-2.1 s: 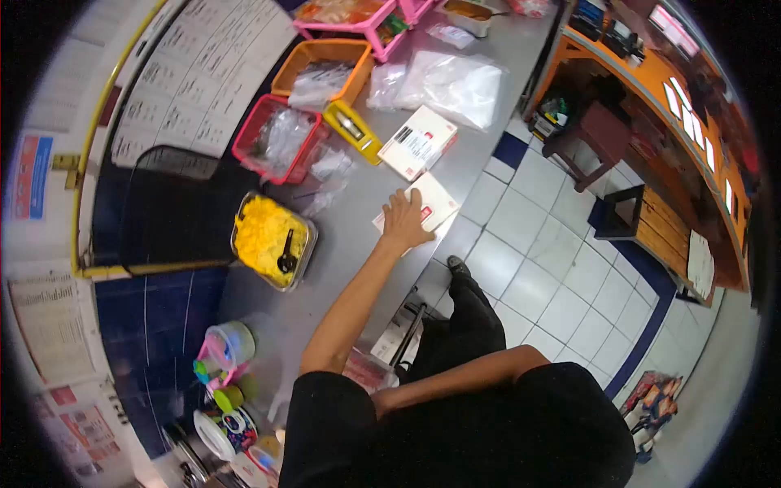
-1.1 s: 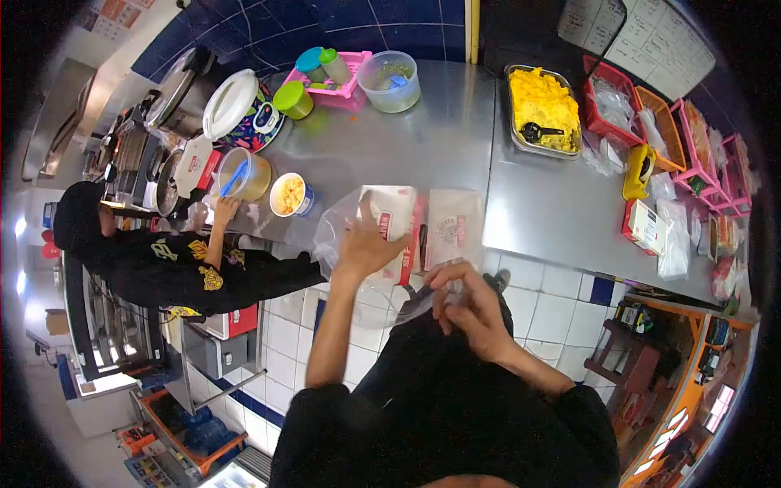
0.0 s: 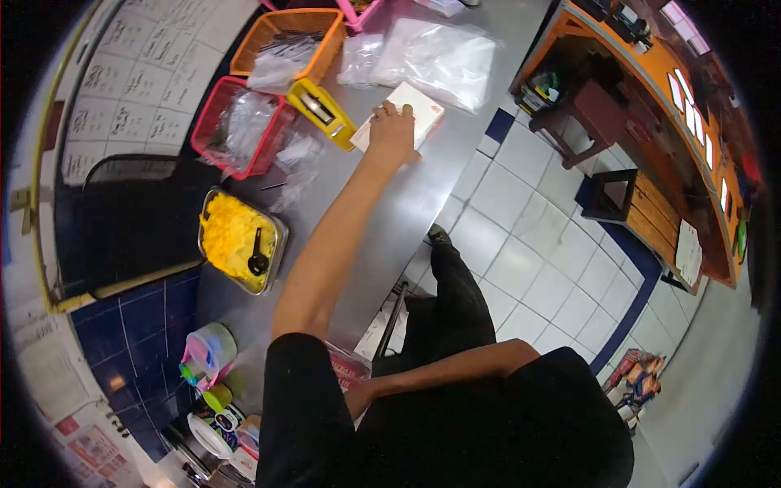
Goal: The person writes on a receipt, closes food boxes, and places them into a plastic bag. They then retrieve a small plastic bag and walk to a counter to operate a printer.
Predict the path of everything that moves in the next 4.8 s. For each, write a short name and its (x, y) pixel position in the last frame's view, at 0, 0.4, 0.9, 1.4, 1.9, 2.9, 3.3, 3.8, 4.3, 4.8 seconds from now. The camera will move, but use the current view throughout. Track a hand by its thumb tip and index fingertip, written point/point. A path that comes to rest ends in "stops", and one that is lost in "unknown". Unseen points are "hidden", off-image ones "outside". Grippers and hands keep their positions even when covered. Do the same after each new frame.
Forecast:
white and red food box: (345, 370) (345, 370) (345, 370) (345, 370) (345, 370) (285, 477) (283, 467) (316, 404) (277, 464) (295, 443)
white and red food box with label: (400, 121) (409, 134) (268, 421) (330, 453) (310, 396) (281, 485) (281, 472) (330, 383) (281, 457) (308, 416)
clear plastic carrier bag: (348, 372) (330, 416) (312, 460) (307, 473) (301, 485) outside (286, 478) (335, 400) (285, 466) (296, 440)
left hand: (413, 153)/(405, 115) (410, 154)/(394, 104) (266, 456)/(224, 396) (325, 466)/(297, 441) (321, 393)/(287, 398) outside outside/(271, 475) (301, 423)/(311, 405) (289, 476)/(265, 466) (268, 471)/(265, 464)
right hand: (342, 427)/(333, 428) (330, 418)/(317, 415) (333, 454)/(317, 449) (309, 461)/(299, 458) (306, 483)/(292, 470) (275, 486)/(267, 482) (295, 487)/(281, 462) (333, 373)/(335, 370) (308, 469)/(271, 449) (261, 458)/(275, 457)

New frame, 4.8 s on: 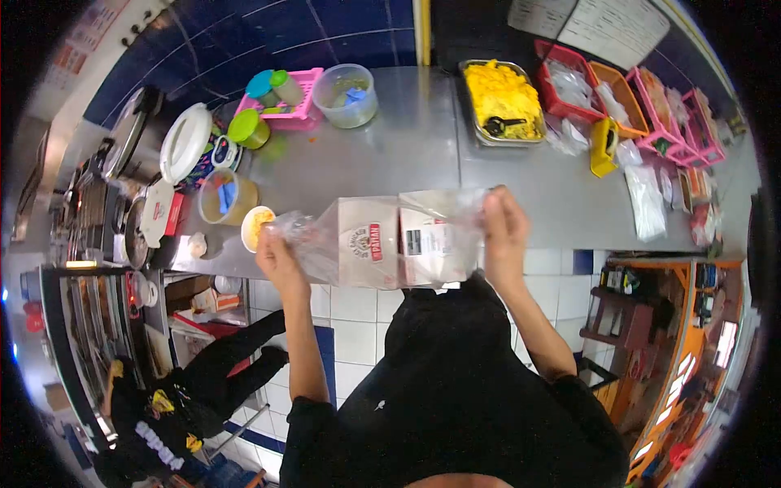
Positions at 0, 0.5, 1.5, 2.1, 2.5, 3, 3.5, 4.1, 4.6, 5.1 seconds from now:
clear plastic carrier bag: (393, 240) (449, 234) (395, 247) stops
left hand: (276, 228)/(282, 218) (504, 255)/(486, 229) (622, 107)/(616, 100) (628, 111)/(625, 109) (629, 107)/(627, 109) (633, 103)/(631, 107) (634, 103)/(632, 101) (629, 106)/(629, 106) (633, 102)/(630, 105) (632, 100)/(631, 100)
right hand: (488, 197)/(480, 217) (590, 230)/(588, 219) (638, 107)/(636, 105) (633, 107)/(627, 108) (632, 106)/(625, 107) (633, 107)/(626, 107) (633, 105)/(625, 105) (634, 108)/(627, 107) stops

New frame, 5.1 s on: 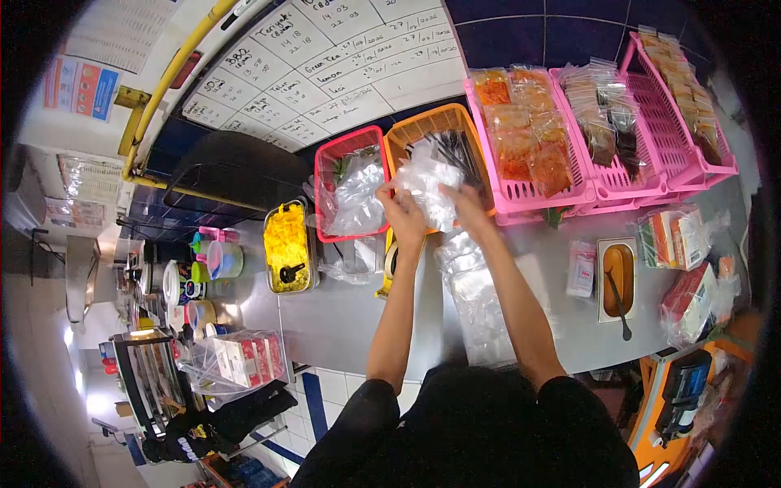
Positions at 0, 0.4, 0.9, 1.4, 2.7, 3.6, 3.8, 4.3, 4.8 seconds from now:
small clear plastic bag or glove: hidden hidden hidden hidden (359, 211) (255, 432) (240, 430) (185, 371) hidden
left hand: (403, 191)/(406, 189) (421, 193)/(424, 194) (412, 196)/(417, 199) (426, 194)/(423, 197) (338, 219)/(337, 210) (255, 435)/(243, 427) (250, 430)/(246, 426) (191, 385)/(183, 380) (240, 335)/(241, 329)
right hand: (439, 186)/(435, 187) (438, 188)/(433, 186) (439, 186)/(433, 184) (438, 183)/(435, 188) (448, 183)/(450, 175) (250, 427)/(244, 416) (226, 429)/(220, 421) (189, 363)/(181, 360) (197, 372)/(198, 369)

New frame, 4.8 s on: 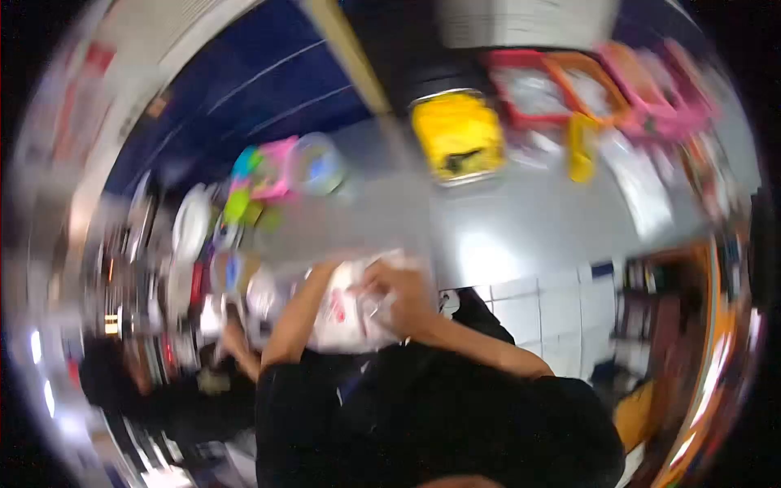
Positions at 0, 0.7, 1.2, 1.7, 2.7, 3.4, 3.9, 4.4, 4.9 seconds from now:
clear plastic carrier bag: (361, 303) (546, 358) hidden hidden hidden hidden hidden hidden hidden
left hand: (365, 258)/(360, 252) (603, 314)/(602, 300) (547, 301)/(543, 304) (697, 257)/(695, 256) (736, 255)/(738, 254) (735, 253)/(735, 254) (735, 255)/(735, 254) (733, 259)/(732, 260) (733, 264)/(734, 263)
right hand: (354, 297)/(360, 286) (576, 342)/(580, 324) (711, 322)/(710, 320) (737, 258)/(741, 256) (743, 250)/(739, 249) (744, 250)/(740, 250) (746, 250)/(742, 250) (745, 250)/(741, 250) (737, 255)/(742, 249)

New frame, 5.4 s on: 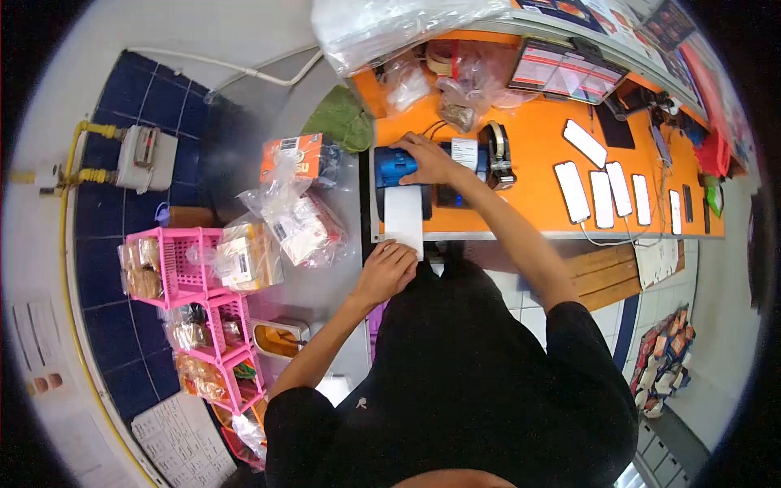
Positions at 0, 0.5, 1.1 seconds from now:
blue and black label printer: (402, 179) (403, 184) (442, 181)
white strip of label paper: (404, 221) (388, 219) (526, 291)
left hand: (414, 265)/(414, 258) (373, 267)/(378, 264) (524, 258)/(523, 256)
right hand: (404, 181)/(392, 146) (404, 184)/(393, 148) (528, 270)/(521, 269)

